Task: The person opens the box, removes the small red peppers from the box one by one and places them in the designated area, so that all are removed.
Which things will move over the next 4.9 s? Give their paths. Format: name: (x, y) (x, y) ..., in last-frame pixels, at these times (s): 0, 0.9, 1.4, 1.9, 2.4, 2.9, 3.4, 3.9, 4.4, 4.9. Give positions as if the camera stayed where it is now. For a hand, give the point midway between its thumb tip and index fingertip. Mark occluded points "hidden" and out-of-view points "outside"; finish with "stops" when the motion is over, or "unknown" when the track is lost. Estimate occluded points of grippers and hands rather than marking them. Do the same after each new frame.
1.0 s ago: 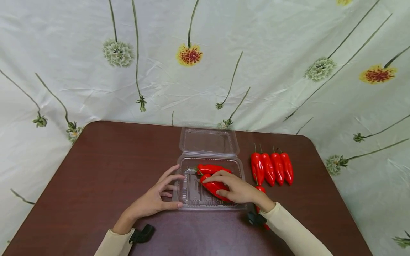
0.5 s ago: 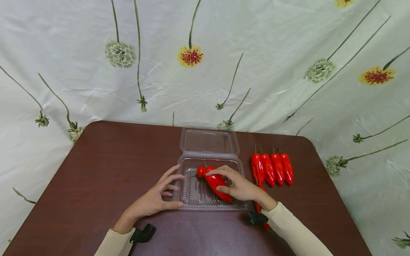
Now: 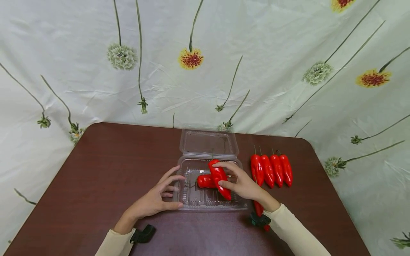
small red pepper: (220, 180) (244, 180) (256, 184) (269, 196) (276, 205) (275, 208) stops
right hand: (207, 175) (232, 173) (246, 179) (258, 187) (263, 194) (261, 199) (261, 198) (266, 194) (266, 194) (263, 197)

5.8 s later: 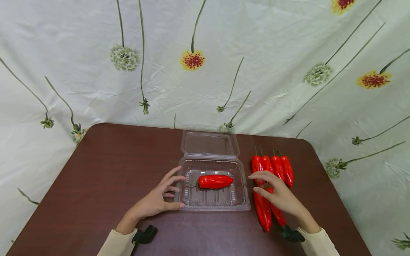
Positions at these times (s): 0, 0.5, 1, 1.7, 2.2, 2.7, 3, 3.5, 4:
small red pepper: (215, 182) (215, 182) (215, 182) (213, 184) (214, 185) (222, 165) (240, 163) (269, 176) (288, 197)
right hand: (243, 184) (226, 183) (214, 182) (207, 182) (206, 185) (214, 166) (231, 162) (261, 178) (278, 193)

